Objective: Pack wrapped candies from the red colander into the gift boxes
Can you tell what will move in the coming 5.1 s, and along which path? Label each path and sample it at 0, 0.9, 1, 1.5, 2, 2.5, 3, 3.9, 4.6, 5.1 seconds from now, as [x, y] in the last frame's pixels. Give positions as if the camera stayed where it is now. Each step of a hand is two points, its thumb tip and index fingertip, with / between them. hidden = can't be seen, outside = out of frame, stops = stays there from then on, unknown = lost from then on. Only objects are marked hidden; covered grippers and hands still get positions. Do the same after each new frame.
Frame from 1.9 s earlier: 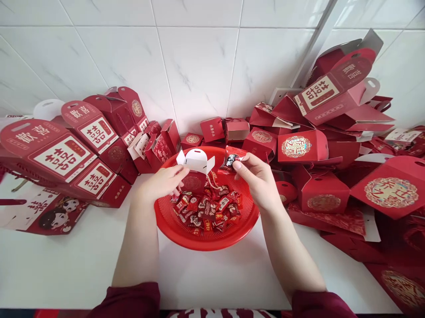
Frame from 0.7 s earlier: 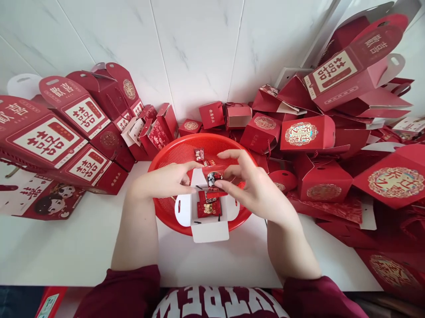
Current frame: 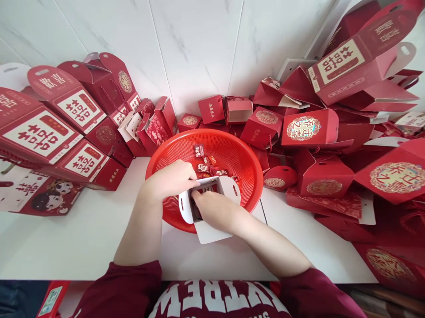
small red gift box with cord handle: [209, 203] [210, 202] [210, 203] [206, 193] [207, 186] [213, 191] [205, 189] [202, 191] [197, 200] [199, 200]
left hand: [201, 183]/[189, 194] [201, 184]/[186, 193] [202, 184]/[184, 191] [200, 174]/[188, 185] [195, 166]/[203, 157] [195, 176]/[210, 169] [184, 180]/[205, 184] [200, 185]/[201, 163] [190, 184]/[198, 174] [204, 203]/[191, 169]
right hand: [207, 202]/[195, 199] [202, 212]/[207, 221] [201, 212]/[208, 222] [241, 167]/[233, 168] [232, 204]/[213, 173] [222, 190]/[214, 157] [224, 186]/[215, 163] [218, 188]/[208, 180] [212, 205]/[190, 182] [208, 192]/[193, 181]

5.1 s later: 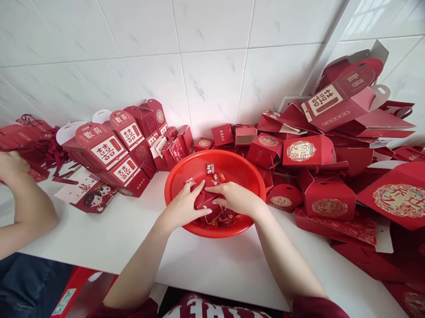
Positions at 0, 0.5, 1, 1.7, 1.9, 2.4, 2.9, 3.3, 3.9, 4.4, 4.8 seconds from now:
small red gift box with cord handle: [207, 202] [126, 187] [120, 196] [116, 203] [116, 203] [116, 202] [116, 200] stops
red gift box with round gold emblem: [329, 197] [329, 197] [329, 197] [329, 197] [329, 197] [329, 197] [329, 197] [329, 197] [319, 196] [290, 180] [218, 174]
left hand: [212, 209]/[204, 181] [152, 197]/[132, 167] unknown
right hand: [216, 200]/[204, 189] [228, 189]/[217, 172] [257, 176]/[250, 172] [251, 176]/[247, 173] [251, 177]/[246, 174] [250, 176]/[246, 174] [255, 174]/[250, 172] [300, 168]/[294, 164] [305, 173]/[311, 175] [316, 183]/[315, 182] [245, 187]/[230, 180]

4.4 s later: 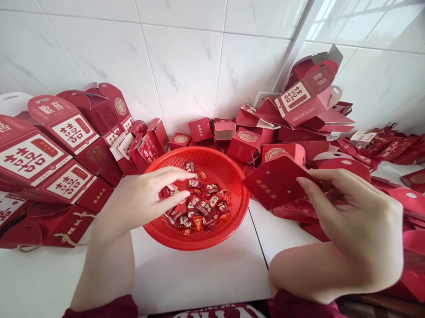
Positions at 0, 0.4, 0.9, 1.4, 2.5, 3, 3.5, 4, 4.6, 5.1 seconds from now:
red gift box with round gold emblem: [279, 181] [200, 183] [192, 178] [186, 176] [204, 182] [204, 182] [193, 177] [198, 186] [202, 193] [178, 163]
left hand: [186, 195]/[191, 177] [203, 208]/[188, 143] [187, 195]/[191, 149] [196, 191]/[182, 145] [201, 189]/[200, 189] [206, 194]/[188, 145] [192, 196]/[183, 148] [196, 209]/[195, 157] [192, 206]/[204, 167] [182, 177]/[166, 145]
right hand: [305, 182]/[302, 182] [237, 195]/[222, 192] [209, 191]/[203, 182] [201, 188]/[197, 180] [223, 172]/[226, 188] [227, 171]/[237, 182] [213, 169]/[210, 169] [207, 183]/[199, 172] [211, 175]/[203, 171] [218, 180]/[214, 185]

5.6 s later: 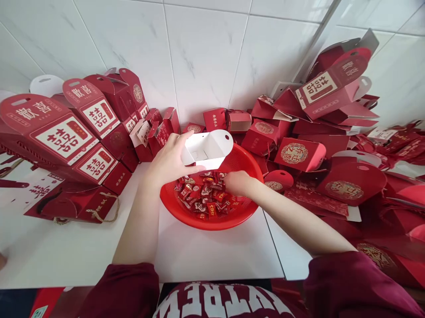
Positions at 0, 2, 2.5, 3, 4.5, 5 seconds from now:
red gift box with round gold emblem: [207, 151] [218, 192] [215, 198] [218, 194] hidden [193, 148]
red wrapped candy with round emblem: hidden [220, 192] [214, 190] [218, 186] hidden [192, 154]
left hand: [204, 168]/[195, 132] [210, 206]/[217, 169] [209, 181]/[210, 187] [207, 173]/[208, 180] unknown
right hand: [230, 188]/[228, 189] [228, 190]/[218, 193] [233, 187]/[221, 190] [235, 181]/[228, 185] [247, 173]/[234, 176] [232, 179]/[227, 176]

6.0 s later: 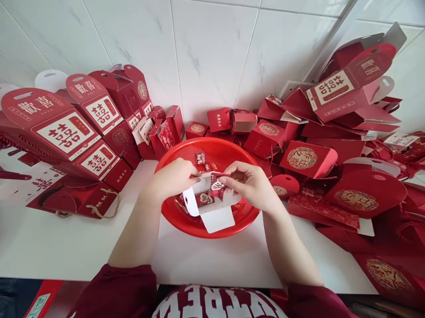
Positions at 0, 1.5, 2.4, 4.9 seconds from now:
red gift box with round gold emblem: [211, 201] [219, 203] [219, 203] [218, 208]
red wrapped candy with round emblem: [205, 198] [217, 205] [217, 205] [213, 209]
red wrapped candy with round emblem: [217, 185] [222, 169] [218, 168] hidden
left hand: [198, 180]/[196, 189] [225, 180]/[229, 181] [223, 173]/[220, 167] [205, 188]/[200, 197]
right hand: [221, 179]/[225, 181] [230, 164]/[227, 178] [225, 169]/[225, 173] unknown

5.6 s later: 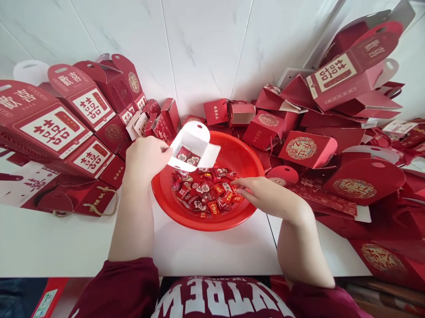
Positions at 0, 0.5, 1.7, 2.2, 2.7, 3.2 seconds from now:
red gift box with round gold emblem: [191, 150] [188, 139] [201, 172] [219, 186] [222, 191] [222, 189]
red wrapped candy with round emblem: [183, 156] hidden [189, 178] [211, 194] hidden hidden
red wrapped candy with round emblem: [193, 160] hidden hidden [223, 191] hidden hidden
left hand: [172, 151]/[170, 156] [169, 152]/[169, 159] [184, 168]/[193, 162] [211, 201]/[200, 207] [211, 212]/[205, 208] [206, 207]/[205, 206]
right hand: [238, 187]/[233, 189] [233, 181]/[233, 185] [257, 169]/[246, 167] [253, 163]/[247, 163] [220, 183]/[221, 188] [221, 180]/[221, 188]

